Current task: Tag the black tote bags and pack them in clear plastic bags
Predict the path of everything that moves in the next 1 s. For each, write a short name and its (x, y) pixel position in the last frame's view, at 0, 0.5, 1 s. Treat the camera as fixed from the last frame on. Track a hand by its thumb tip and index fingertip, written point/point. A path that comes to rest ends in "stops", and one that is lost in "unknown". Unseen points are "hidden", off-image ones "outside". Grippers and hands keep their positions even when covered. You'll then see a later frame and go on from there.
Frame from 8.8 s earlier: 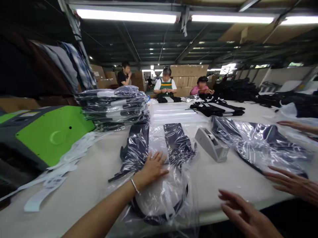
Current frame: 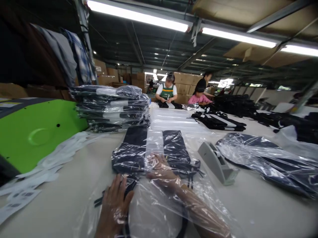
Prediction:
black tote bags in a clear plastic bag: (155, 172) (154, 176) (156, 181)
left hand: (127, 192)/(125, 176) (108, 211)/(96, 192) outside
right hand: (147, 175)/(146, 159) (165, 170)/(166, 157) outside/(178, 228)

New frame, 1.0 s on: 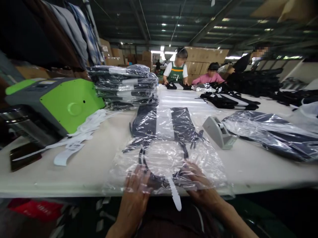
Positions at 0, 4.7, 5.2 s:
right hand: (187, 185)/(181, 169) (132, 139)/(130, 136) (135, 140)/(131, 135)

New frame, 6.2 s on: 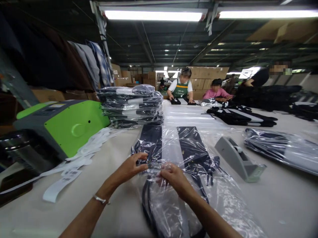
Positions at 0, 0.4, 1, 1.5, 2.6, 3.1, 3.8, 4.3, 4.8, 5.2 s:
black tote bags in a clear plastic bag: (172, 169) (171, 167) (172, 162) (170, 162) (172, 167) stops
piece of clear tape: hidden hidden hidden hidden hidden (273, 172) (192, 164) (167, 164) hidden hidden
left hand: (147, 165)/(148, 158) (136, 166)/(135, 166) (140, 159)/(139, 158) (161, 171)/(162, 164) (160, 169)/(163, 163) (161, 170)/(164, 163) stops
right hand: (160, 171)/(160, 168) (163, 163)/(164, 166) (168, 162)/(166, 164) (168, 163)/(168, 162) (254, 157)/(253, 153) (273, 171)/(275, 169) (195, 164)/(197, 162) (169, 163)/(172, 161) (171, 159)/(178, 144) (178, 163)/(185, 147)

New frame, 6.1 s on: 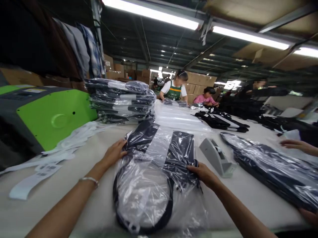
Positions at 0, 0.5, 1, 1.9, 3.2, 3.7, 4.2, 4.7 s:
black tote bags in a clear plastic bag: (155, 164) (152, 164) (151, 174) (151, 168) stops
left hand: (126, 151)/(127, 141) (139, 194)/(149, 179) (134, 225)/(146, 206) unknown
right hand: (185, 166)/(186, 167) outside/(189, 223) outside (154, 178)/(159, 185) (144, 165)/(150, 168) (146, 166)/(150, 168) (145, 165)/(150, 168) (150, 169)/(153, 171)

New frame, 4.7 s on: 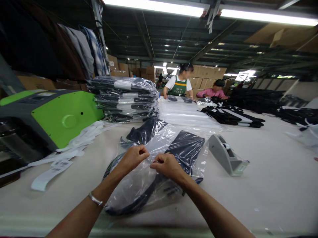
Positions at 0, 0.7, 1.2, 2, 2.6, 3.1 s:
piece of clear tape: hidden hidden hidden hidden (248, 171) (231, 170)
right hand: (152, 167)/(156, 169) (182, 183)/(188, 192) (203, 185)/(206, 190) (242, 152)/(243, 156) (248, 169)/(252, 173) (223, 167)/(227, 172)

